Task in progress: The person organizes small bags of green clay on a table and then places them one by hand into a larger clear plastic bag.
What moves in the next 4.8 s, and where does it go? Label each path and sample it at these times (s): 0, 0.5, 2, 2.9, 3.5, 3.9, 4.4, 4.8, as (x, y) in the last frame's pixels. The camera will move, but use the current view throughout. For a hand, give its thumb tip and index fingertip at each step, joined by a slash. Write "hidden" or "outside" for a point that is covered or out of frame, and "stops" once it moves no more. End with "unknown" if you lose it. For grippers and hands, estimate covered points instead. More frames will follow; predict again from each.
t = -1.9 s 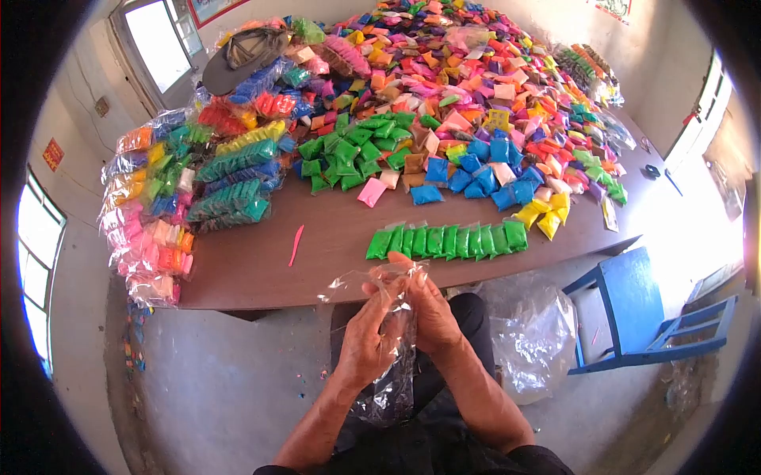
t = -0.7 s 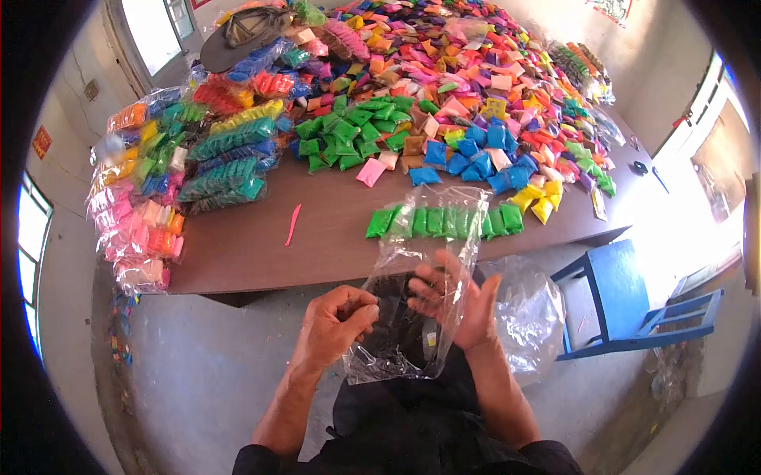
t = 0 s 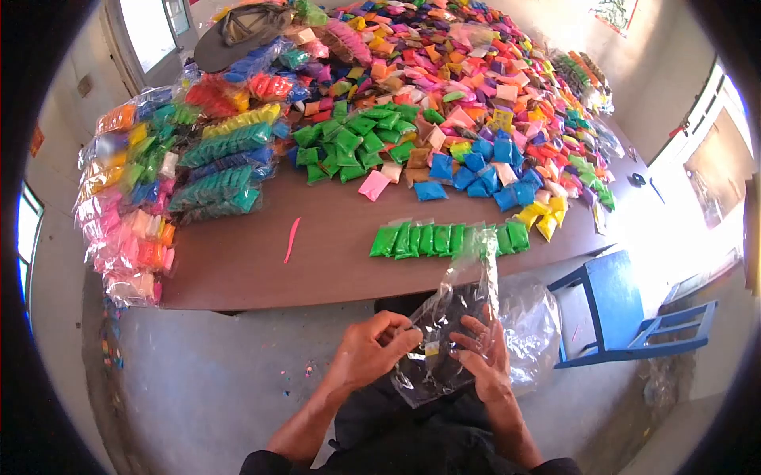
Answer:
clear plastic bag: (449, 327) (472, 327) (358, 319) (368, 302) (367, 310) (373, 301) (370, 264) (356, 217)
pair of green clay packets: (391, 241) (394, 240) (363, 290) (364, 281) (359, 257) (363, 250) (393, 320) (382, 284)
left hand: (410, 333)/(408, 329) (387, 239)/(403, 204) (361, 305)/(348, 295) (360, 290)/(354, 274) (355, 267)/(347, 250) (360, 261)/(352, 242) (392, 335)/(385, 315) (379, 298)/(379, 276)
right hand: (462, 354)/(486, 307) (488, 357)/(513, 316) (389, 323)/(384, 302) (399, 309)/(391, 285) (394, 305)/(383, 288) (405, 298)/(390, 284) (408, 284)/(393, 265) (380, 236)/(379, 223)

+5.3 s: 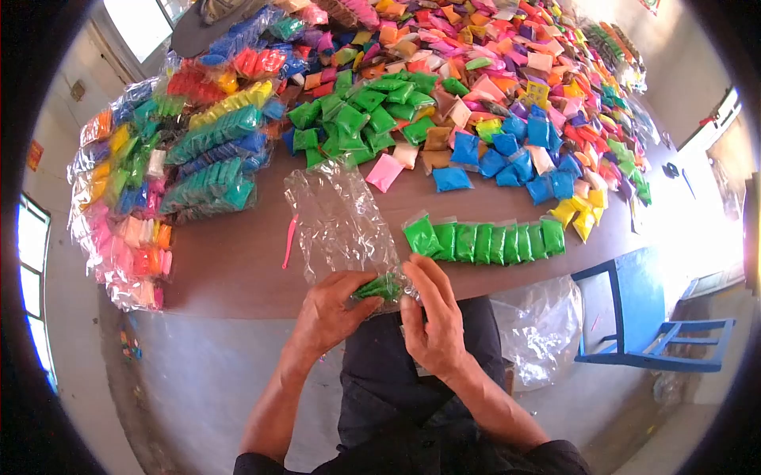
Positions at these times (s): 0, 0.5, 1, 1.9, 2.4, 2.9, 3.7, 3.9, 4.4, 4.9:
clear plastic bag: (345, 232) (338, 230) (334, 228) (339, 233) (339, 228) (339, 232) (353, 214) (354, 213) (356, 216) (355, 247)
pair of green clay packets: (378, 289) (380, 289) (376, 289) (363, 299) (363, 300) (361, 297) (370, 297) stops
pair of green clay packets: (432, 239) (432, 239) (432, 239) (432, 239) (432, 239) (432, 239) (427, 247) (432, 252) (432, 263) (350, 229)
left hand: (376, 302)/(371, 276) (378, 301)/(374, 279) (377, 302)/(377, 281) (360, 311)/(364, 291) (353, 274)/(352, 287) (349, 272)/(341, 287) (416, 236)/(431, 206) (432, 252)/(441, 217) (438, 261)/(438, 233) (346, 242)/(336, 217)
right hand: (403, 303)/(411, 264) (400, 308)/(403, 275) (394, 303)/(393, 281) (376, 305)/(373, 288) (375, 308)/(373, 290) (372, 305)/(373, 288) (378, 306)/(380, 288) stops

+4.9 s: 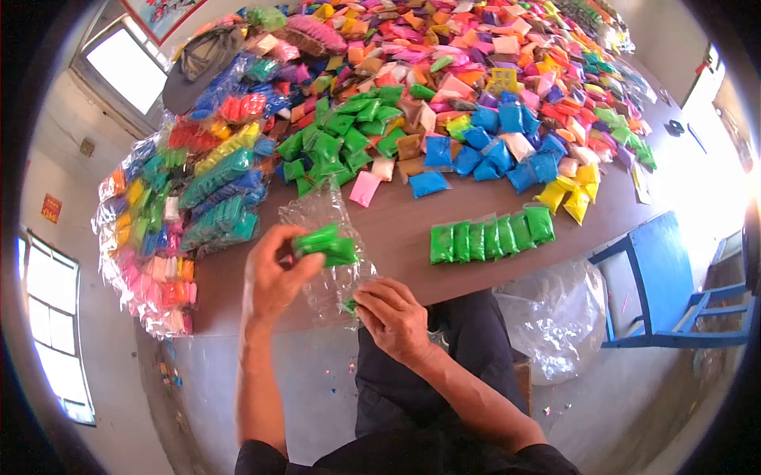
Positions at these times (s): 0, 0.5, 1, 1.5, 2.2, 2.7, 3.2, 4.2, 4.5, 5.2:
clear plastic bag: (333, 261) (321, 253) (322, 250) (325, 248) (330, 242) (338, 237) stops
pair of green clay packets: (326, 246) (329, 274) (352, 284) (351, 281) (353, 285) (354, 282) stops
pair of green clay packets: (451, 242) (451, 242) (451, 242) (451, 242) (451, 242) (451, 242) (451, 242) (354, 223) (315, 244) (335, 256)
left hand: (317, 258)/(308, 238) (325, 286)/(312, 274) (338, 301)/(345, 280) (345, 297)/(347, 270) (361, 298)/(357, 267) (350, 288)/(339, 253) (348, 257)/(338, 230) (360, 239)/(350, 218) (322, 255)/(307, 239) (337, 266)/(329, 247)
right hand: (362, 309)/(360, 297) (361, 309)/(367, 280) (360, 311)/(366, 279) (361, 311)/(367, 276) (362, 308)/(370, 268) (358, 303)/(369, 261) (359, 304)/(369, 265) (361, 303)/(371, 266) (359, 306)/(370, 266) (361, 306)/(376, 254)

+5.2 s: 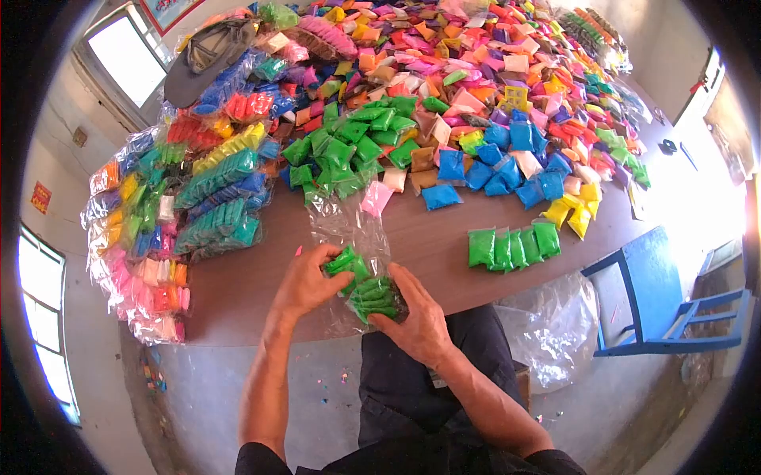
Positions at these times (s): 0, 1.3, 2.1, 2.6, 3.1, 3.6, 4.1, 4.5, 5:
pair of green clay packets: (346, 266) (375, 274) stops
pair of green clay packets: (490, 249) (490, 249) (490, 249) (490, 249) (490, 249) (496, 251) (490, 326) (444, 348) (396, 351)
left hand: (349, 277)/(340, 257) (365, 276)/(373, 260) (356, 262)/(366, 250) (332, 259)/(345, 245) (470, 282)/(455, 249) (496, 270)/(493, 241) (490, 348)/(491, 319) (446, 372)/(428, 323) (385, 369)/(386, 335)
right hand: (376, 318)/(393, 265) (397, 281)/(402, 252) (394, 263)/(391, 249) (415, 293)/(416, 275) (480, 304)/(484, 290) (507, 305)/(507, 291) (489, 326)/(463, 325) (440, 363)/(442, 334) (407, 366)/(405, 322)

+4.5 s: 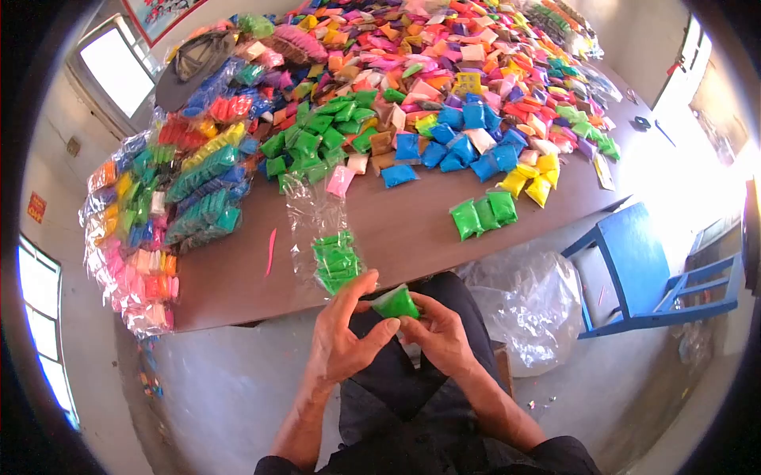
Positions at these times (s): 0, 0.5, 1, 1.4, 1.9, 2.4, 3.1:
pair of green clay packets: (396, 304) (351, 305) (297, 221) (329, 220) (335, 233) stops
left hand: (396, 324)/(375, 275) (340, 324)/(339, 289) (296, 229)/(290, 214) (320, 230)/(322, 213) (326, 232)/(332, 222) (299, 229)/(299, 217) (296, 297)/(291, 284)
right hand: (397, 323)/(400, 297) (362, 323)/(355, 276) (354, 231)/(363, 216) (350, 216)/(349, 208) (346, 216)/(348, 209) (444, 231)/(461, 223) (462, 230)/(489, 223)

